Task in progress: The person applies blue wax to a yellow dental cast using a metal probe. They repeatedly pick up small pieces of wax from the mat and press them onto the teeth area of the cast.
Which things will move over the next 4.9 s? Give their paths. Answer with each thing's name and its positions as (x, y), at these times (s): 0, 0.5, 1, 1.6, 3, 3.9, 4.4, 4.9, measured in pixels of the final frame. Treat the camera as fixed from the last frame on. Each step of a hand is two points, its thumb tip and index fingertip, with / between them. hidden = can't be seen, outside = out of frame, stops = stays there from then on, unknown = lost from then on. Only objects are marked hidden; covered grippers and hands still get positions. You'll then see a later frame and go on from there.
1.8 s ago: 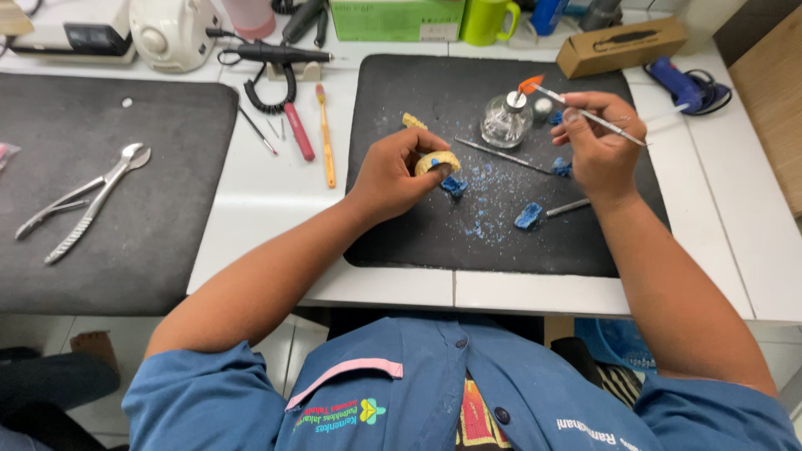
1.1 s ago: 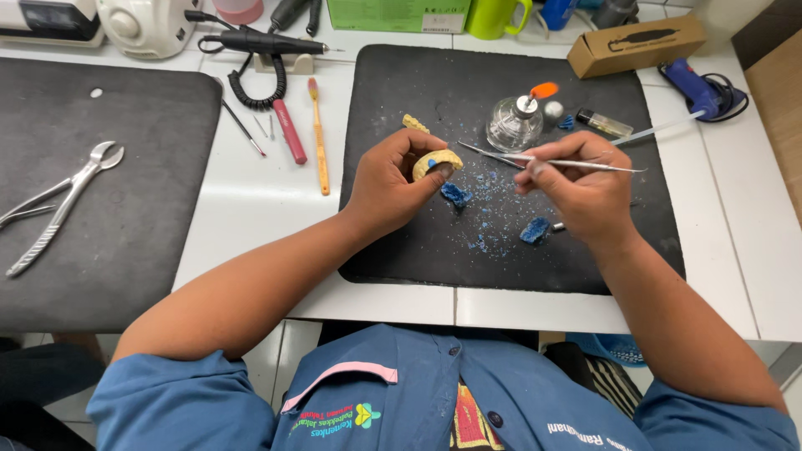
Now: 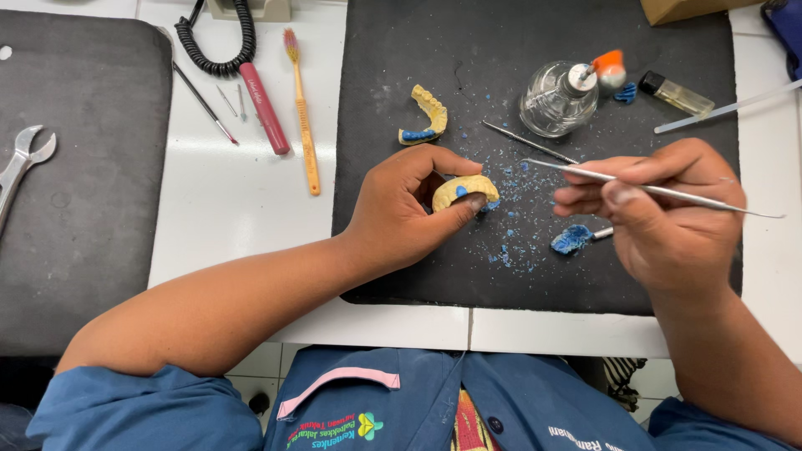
yellow dental cast with one blue wax tooth: (465, 189) (466, 201) (465, 204) (467, 209) (468, 214) stops
double-ended metal probe with curved tips: (652, 189) (607, 218) (598, 243) (602, 253) stops
left hand: (477, 206)/(476, 172) (480, 216)/(477, 186) (482, 218)/(477, 186) (482, 223)/(478, 190) (482, 228)/(479, 193) (480, 229)/(475, 194) stops
right hand: (619, 183)/(626, 182) (562, 215)/(604, 195) (545, 237)/(581, 228) (542, 250)/(578, 240) stops

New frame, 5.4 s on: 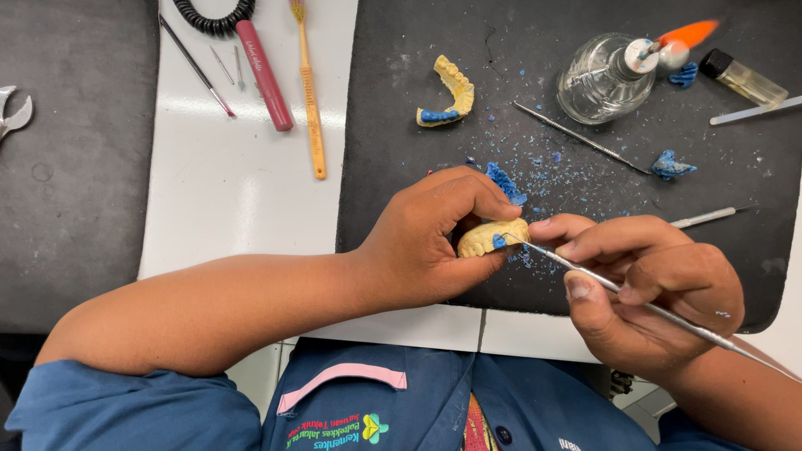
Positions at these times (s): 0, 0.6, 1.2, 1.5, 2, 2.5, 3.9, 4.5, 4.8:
yellow dental cast with one blue wax tooth: (493, 237) (492, 237) (490, 219) (493, 215) (487, 214) (483, 214) (485, 227) stops
double-ended metal probe with curved tips: (649, 306) (650, 310) outside outside outside (722, 245) (647, 282) (646, 290) (646, 293)
left hand: (501, 256)/(508, 214) (502, 255)/(508, 213) (504, 237)/(507, 205) (505, 234)/(508, 196) (502, 233)/(504, 198) (498, 233)/(499, 199) (499, 243)/(498, 210) stops
right hand: (577, 284)/(622, 285) (576, 286)/(617, 288) (781, 136)/(799, 125) (763, 104)/(758, 100) (757, 111)/(775, 109) (666, 214)/(728, 206) (579, 262)/(615, 261) (573, 271)/(610, 268) (573, 272)/(611, 273)

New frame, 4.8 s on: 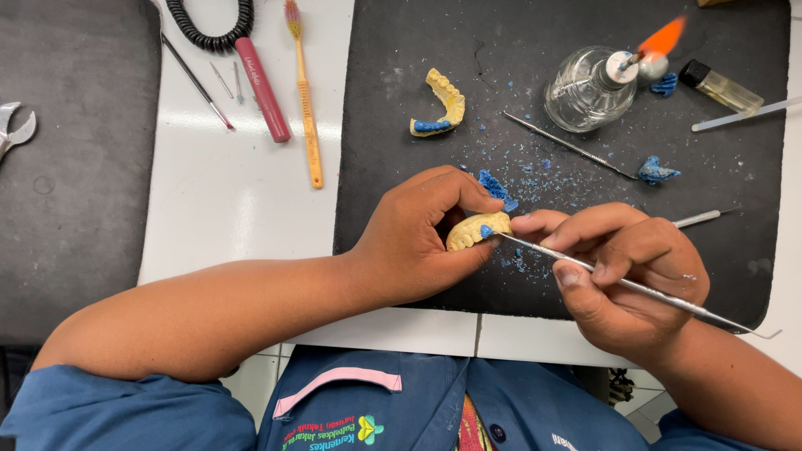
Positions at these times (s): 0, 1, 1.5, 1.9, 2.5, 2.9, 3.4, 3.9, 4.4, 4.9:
yellow dental cast with one blue wax tooth: (479, 229) (480, 232) (490, 239) (499, 244) (491, 221) (490, 206) (483, 195) (480, 200) (471, 185) (471, 187)
double-ended metal probe with curved tips: (633, 286) (639, 281) (634, 225) (593, 198) (795, 126) (790, 117) (791, 125) (790, 126) (623, 237) (659, 231)
left hand: (491, 244)/(491, 211) (495, 244)/(494, 211) (491, 246)/(518, 218) (502, 262)/(523, 219) (492, 239)/(508, 198) (496, 224)/(506, 182) (492, 211)/(500, 172) (490, 217)/(499, 178) (487, 201)/(490, 168) (484, 202)/(489, 170)
right hand: (564, 270)/(598, 268) (570, 264)/(602, 262) (615, 198)/(613, 209) (584, 192)/(579, 190) (766, 99)/(753, 101) (756, 93)/(766, 96) (757, 100)/(744, 96) (760, 96)/(737, 97) (556, 221)/(576, 211) (592, 213)/(607, 206)

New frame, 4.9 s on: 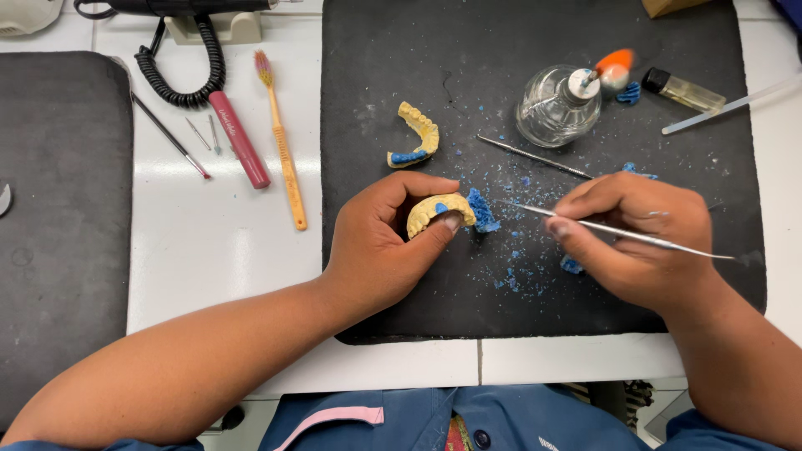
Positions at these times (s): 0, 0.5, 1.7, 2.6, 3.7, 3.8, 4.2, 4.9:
yellow dental cast with one blue wax tooth: (441, 209) (444, 218) (453, 237) (455, 242) (455, 245) (455, 245) (436, 211) (435, 210)
double-ended metal probe with curved tips: (620, 232) (723, 139) (588, 276) (588, 283) (586, 284) (588, 285) (618, 222) (588, 216)
left hand: (455, 222)/(456, 192) (458, 232)/(458, 200) (460, 252)/(458, 219) (462, 255)/(458, 225) (462, 256)/(461, 226) (463, 254)/(460, 226) (449, 223)/(440, 191) (448, 226)/(442, 194)
right hand: (557, 222)/(570, 214) (683, 109)/(689, 119) (548, 274)/(562, 256) (548, 284)/(559, 262) (542, 286)/(556, 263) (544, 288)/(559, 265) (567, 210)/(586, 208) (534, 211)/(548, 209)

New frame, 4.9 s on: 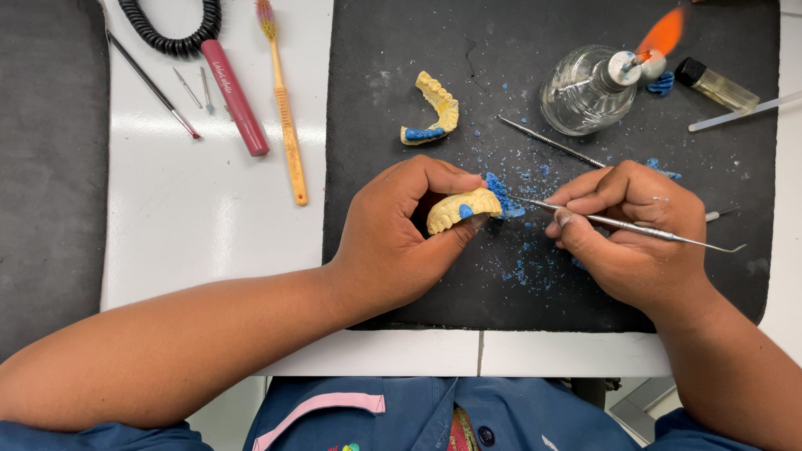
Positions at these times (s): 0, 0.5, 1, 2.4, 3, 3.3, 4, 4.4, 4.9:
yellow dental cast with one blue wax tooth: (464, 207) (463, 209) (467, 210) (473, 238) (475, 239) (475, 239) (475, 242) (475, 242) (461, 199)
double-ended metal probe with curved tips: (624, 225) (722, 177) (755, 126) (627, 287) (627, 289) (628, 292) (629, 292) (628, 288) (647, 217)
left hand: (475, 225)/(474, 189) (477, 223)/(473, 188) (481, 224)/(476, 190) (481, 256)/(486, 218) (485, 259)/(490, 219) (484, 258)/(490, 220) (486, 263)/(489, 223) (485, 262)/(490, 222) (478, 214)/(473, 175)
right hand: (564, 213)/(580, 213) (682, 148)/(694, 156) (729, 106)/(714, 110) (578, 279)/(597, 266) (579, 282)/(596, 269) (577, 284)/(595, 271) (578, 283)/(595, 270) (581, 282)/(599, 268) (580, 200)/(599, 200)

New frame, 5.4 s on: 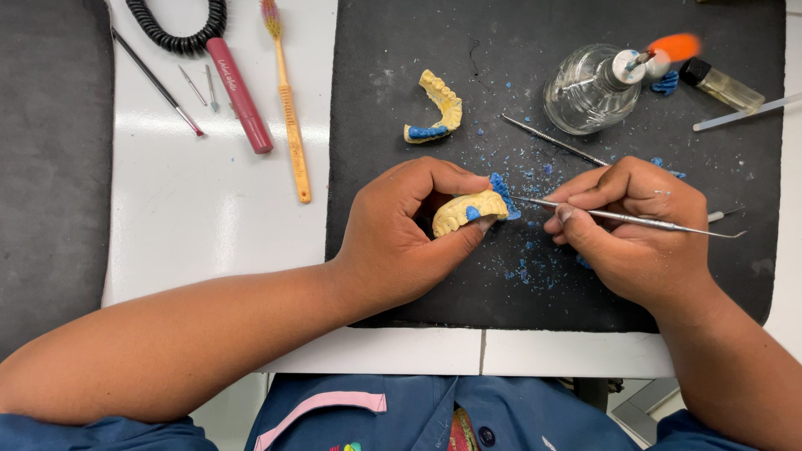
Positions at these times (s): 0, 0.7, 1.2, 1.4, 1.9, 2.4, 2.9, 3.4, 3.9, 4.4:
yellow dental cast with one blue wax tooth: (470, 210) (469, 214) (478, 234) (476, 232) (476, 225) (479, 231) (476, 237) stops
double-ended metal probe with curved tips: (627, 218) (651, 226) (663, 219) (727, 179) (767, 125) (644, 260) (628, 280) (625, 282) stops
rough bright blue wax chunk: (504, 197) (518, 204) (515, 203) (508, 203) stops
left hand: (484, 228)/(481, 190) (481, 232)/(481, 195) (483, 256)/(490, 222) (485, 250)/(492, 218) (484, 243)/(490, 206) (486, 252)/(493, 215) (478, 255)/(487, 218) stops
right hand: (566, 207)/(579, 210) (587, 213)/(604, 211) (596, 203)/(607, 201) (693, 155)/(696, 162) (742, 111)/(713, 116) (611, 249)/(631, 242) (586, 270)/(602, 262) (579, 272)/(599, 265) stops

